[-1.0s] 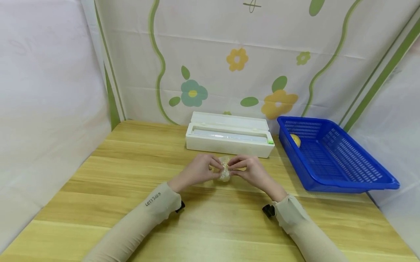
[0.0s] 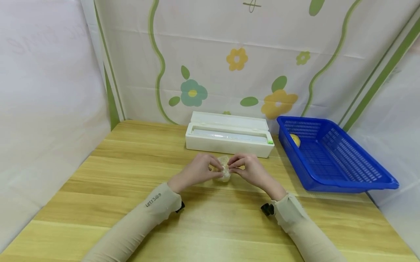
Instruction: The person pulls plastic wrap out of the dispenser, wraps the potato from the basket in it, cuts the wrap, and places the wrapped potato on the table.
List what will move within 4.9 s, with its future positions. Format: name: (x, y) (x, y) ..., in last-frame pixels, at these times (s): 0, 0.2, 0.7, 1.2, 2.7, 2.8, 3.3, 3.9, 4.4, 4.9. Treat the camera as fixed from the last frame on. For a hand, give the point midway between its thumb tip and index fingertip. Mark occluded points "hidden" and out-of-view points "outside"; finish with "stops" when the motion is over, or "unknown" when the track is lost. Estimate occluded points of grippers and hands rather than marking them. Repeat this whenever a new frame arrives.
left hand: (224, 174) (223, 173) (223, 172) (224, 173) (221, 169) (218, 167) (215, 169) (217, 169) (219, 170) (223, 167)

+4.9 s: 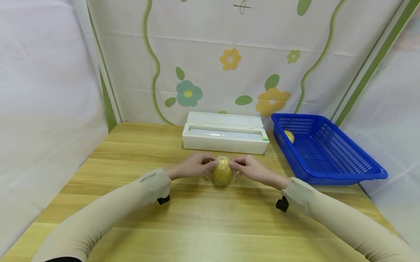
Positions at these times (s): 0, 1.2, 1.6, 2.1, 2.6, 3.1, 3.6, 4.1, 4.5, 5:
plastic-wrapped yellow potato: (222, 172) (223, 176) (223, 175) (222, 175) (222, 175) (222, 175) (203, 166) (163, 158) (139, 153) (134, 152)
left hand: (219, 165) (221, 168) (223, 176) (222, 177) (222, 174) (224, 176) (205, 168) (163, 159) (139, 153) (132, 151)
right hand: (228, 166) (228, 170) (225, 174) (224, 174) (227, 172) (232, 174) (238, 166) (246, 163) (251, 163) (253, 161)

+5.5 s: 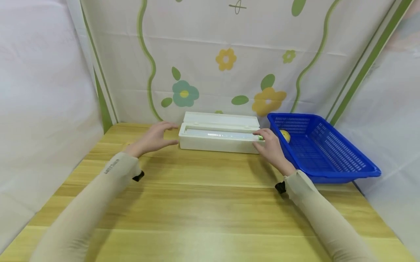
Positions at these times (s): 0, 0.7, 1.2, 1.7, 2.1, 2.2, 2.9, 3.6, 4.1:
clear plastic wrap sheet: hidden (222, 135) (222, 135) (221, 134) (221, 134) (221, 134) (222, 129) (223, 123) (225, 118)
left hand: (177, 134) (187, 132) (187, 133) (187, 131) (187, 130) (187, 129) (186, 121) (184, 107) (184, 99)
right hand: (254, 139) (256, 138) (256, 136) (255, 136) (254, 135) (255, 133) (257, 123) (265, 110) (270, 102)

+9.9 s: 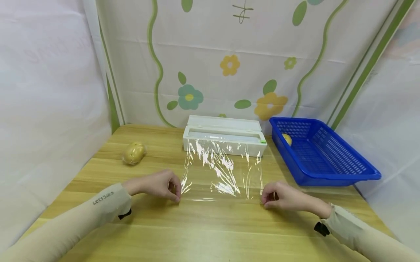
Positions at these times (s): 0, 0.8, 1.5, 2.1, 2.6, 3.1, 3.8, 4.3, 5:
right hand: (265, 208) (262, 209) (263, 210) (264, 210) (264, 205) (304, 138) (298, 135) (294, 138) (290, 142)

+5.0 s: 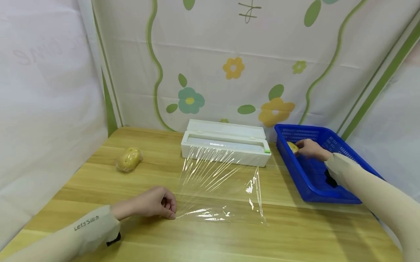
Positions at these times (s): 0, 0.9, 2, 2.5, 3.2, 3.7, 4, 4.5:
yellow potato: (292, 148) (291, 146) (299, 150) (314, 140) (314, 131) (266, 156) (233, 181) (219, 202)
right hand: (296, 151) (296, 151) (307, 153) (322, 142) (324, 137) (274, 162) (241, 186) (226, 206)

